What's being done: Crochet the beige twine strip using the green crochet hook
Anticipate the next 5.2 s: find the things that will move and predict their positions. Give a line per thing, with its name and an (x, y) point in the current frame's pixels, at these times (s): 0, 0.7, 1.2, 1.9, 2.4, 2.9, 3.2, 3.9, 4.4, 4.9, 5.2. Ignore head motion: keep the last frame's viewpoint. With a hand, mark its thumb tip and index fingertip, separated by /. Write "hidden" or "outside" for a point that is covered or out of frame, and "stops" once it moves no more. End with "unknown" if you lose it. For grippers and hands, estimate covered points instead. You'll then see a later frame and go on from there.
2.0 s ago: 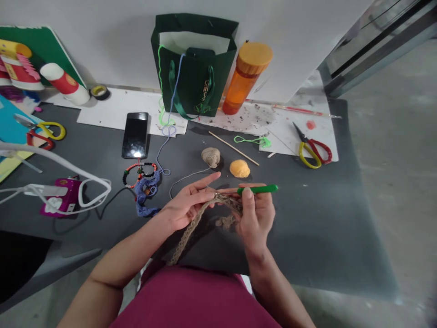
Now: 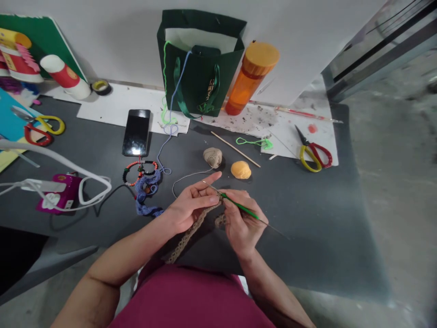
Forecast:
green crochet hook: (244, 209) (259, 191) (251, 193) (251, 188) (238, 218) (256, 188) (250, 199) (263, 200) (257, 189) (252, 198) (249, 200)
beige crocheted twine strip: (206, 210) (214, 204) (223, 202) (219, 205) (199, 215) (219, 201) (223, 204) (217, 202) (218, 203) (219, 208) (219, 202)
left hand: (221, 200)/(222, 176) (218, 204)/(229, 181) (223, 201)/(219, 171) (218, 199)/(218, 169) (219, 194)/(213, 166) (219, 195)/(219, 173) (224, 201)/(222, 172) (220, 196)/(215, 165) (220, 198)/(222, 173) (223, 201)/(221, 171) (220, 194)/(213, 167)
right hand: (223, 199)/(222, 198) (248, 191)/(238, 191) (233, 190)/(229, 191) (242, 187)/(237, 189) (221, 200)/(216, 199) (246, 187)/(238, 188) (230, 195)/(228, 193) (244, 197)/(241, 194) (248, 188)/(240, 190) (235, 192)/(232, 193) (227, 195)/(224, 193)

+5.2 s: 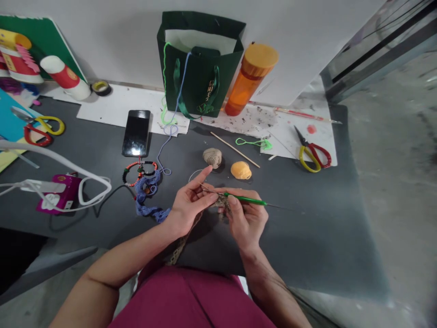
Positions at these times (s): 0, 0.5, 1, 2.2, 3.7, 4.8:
green crochet hook: (249, 200) (254, 204) (259, 191) (263, 193) (247, 209) (254, 197)
left hand: (220, 195)/(213, 168) (219, 195)/(215, 170) (218, 195)/(221, 175) stops
right hand: (227, 196)/(224, 193) (233, 197)/(229, 194) (245, 191)/(238, 190) (245, 193)/(240, 193) (226, 198)/(223, 196) (234, 194)/(230, 194)

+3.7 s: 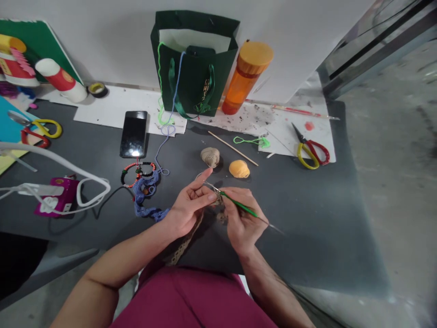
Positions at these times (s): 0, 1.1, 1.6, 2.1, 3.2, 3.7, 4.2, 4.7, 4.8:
green crochet hook: (244, 208) (252, 196) (250, 205) (254, 187) (197, 191) (184, 182) (240, 205) (244, 193) (240, 192)
beige crocheted twine strip: (213, 203) (219, 204) (216, 206) (216, 205) (183, 203) (175, 202) (206, 208) (210, 196) (209, 198)
left hand: (219, 195)/(215, 171) (218, 197)/(216, 172) (218, 195)/(216, 174) (219, 196)/(223, 182) (184, 179)/(184, 164) (178, 174)/(174, 153) (215, 192)/(213, 165) (222, 201)/(208, 161) (221, 199)/(206, 161)
right hand: (224, 197)/(221, 196) (232, 193)/(227, 193) (229, 197)/(224, 194) (245, 186)/(235, 189) (231, 181)/(228, 184) (276, 177)/(272, 176) (218, 200)/(211, 191) (224, 191)/(222, 187) (219, 192)/(218, 187)

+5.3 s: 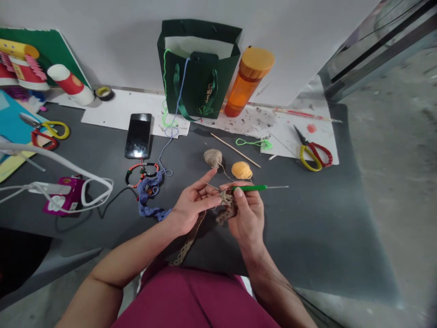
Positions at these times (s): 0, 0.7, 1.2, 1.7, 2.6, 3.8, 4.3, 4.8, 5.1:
green crochet hook: (251, 188) (238, 217) (255, 186) (241, 214) (256, 189) (261, 194) (255, 186) (245, 206) (251, 187)
beige crocheted twine strip: (223, 200) (201, 209) (220, 204) (211, 211) (220, 205) (216, 207) (215, 209) (219, 213) (222, 204)
left hand: (222, 200)/(218, 171) (220, 195)/(218, 171) (219, 195)/(219, 174) (222, 195)/(216, 172) (222, 197)/(218, 175) (221, 196)/(219, 174) (220, 200)/(223, 180) (223, 201)/(214, 169) (221, 196)/(218, 174)
right hand: (234, 188)/(233, 187) (222, 200)/(215, 197) (242, 186)/(236, 186) (222, 197)/(219, 196) (241, 189)/(236, 188) (241, 192)/(238, 190) (243, 187)/(237, 188) (224, 196)/(223, 192) (236, 187)/(230, 189)

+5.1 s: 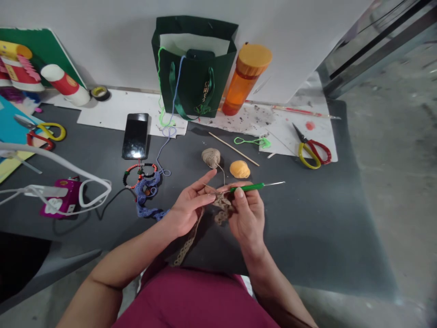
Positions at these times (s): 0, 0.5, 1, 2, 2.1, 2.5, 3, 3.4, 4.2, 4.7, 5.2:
green crochet hook: (249, 187) (241, 209) (256, 186) (264, 195) (263, 191) (252, 195) (252, 200) (255, 186) (249, 187) (253, 208) (258, 187)
beige crocheted twine strip: (220, 204) (206, 213) (215, 207) (215, 207) (215, 207) (218, 209) (214, 209) (213, 212) (217, 206) (205, 212) (214, 207)
left hand: (219, 196)/(216, 173) (218, 192)/(214, 172) (218, 194)/(219, 176) (218, 197)/(218, 173) (216, 195)/(220, 176) (223, 201)/(224, 180) (220, 197)/(217, 174) (219, 198)/(221, 179) (219, 197)/(216, 173) (217, 193)/(214, 170) (217, 193)/(218, 177)
right hand: (234, 187)/(228, 188) (223, 198)/(216, 195) (243, 187)/(236, 187) (244, 192)/(242, 190) (248, 189)/(242, 188) (231, 194)/(228, 191) (230, 195)/(227, 192) (245, 186)/(238, 188) (236, 186)/(231, 187) (227, 198)/(222, 195) (243, 187)/(238, 187)

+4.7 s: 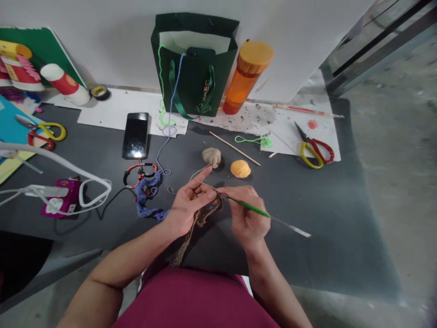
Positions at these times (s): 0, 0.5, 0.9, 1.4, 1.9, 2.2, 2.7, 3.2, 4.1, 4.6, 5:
green crochet hook: (253, 209) (259, 187) (248, 197) (257, 199) (254, 185) (249, 200) (259, 197) (245, 187) (256, 185) (244, 214) (253, 186)
beige crocheted twine strip: (205, 212) (214, 208) (214, 209) (215, 207) (213, 212) (215, 211) (214, 208) (212, 212) (210, 208) (208, 216) (216, 208)
left hand: (217, 193)/(214, 170) (217, 193)/(218, 177) (219, 195)/(216, 173) (218, 198)/(214, 168) (218, 199)/(223, 177) (220, 197)/(217, 173) (218, 196)/(213, 169) (220, 199)/(218, 174) (217, 193)/(216, 173) (218, 194)/(219, 175) (221, 198)/(221, 176)
right hand: (228, 198)/(222, 195) (244, 187)/(238, 187) (225, 194)/(220, 192) (235, 195)/(232, 192) (244, 186)/(237, 187) (225, 196)/(221, 193) (237, 194)/(234, 193) (235, 185)/(229, 188) (244, 188)/(236, 189) (223, 199)/(219, 196) (241, 187)/(235, 188)

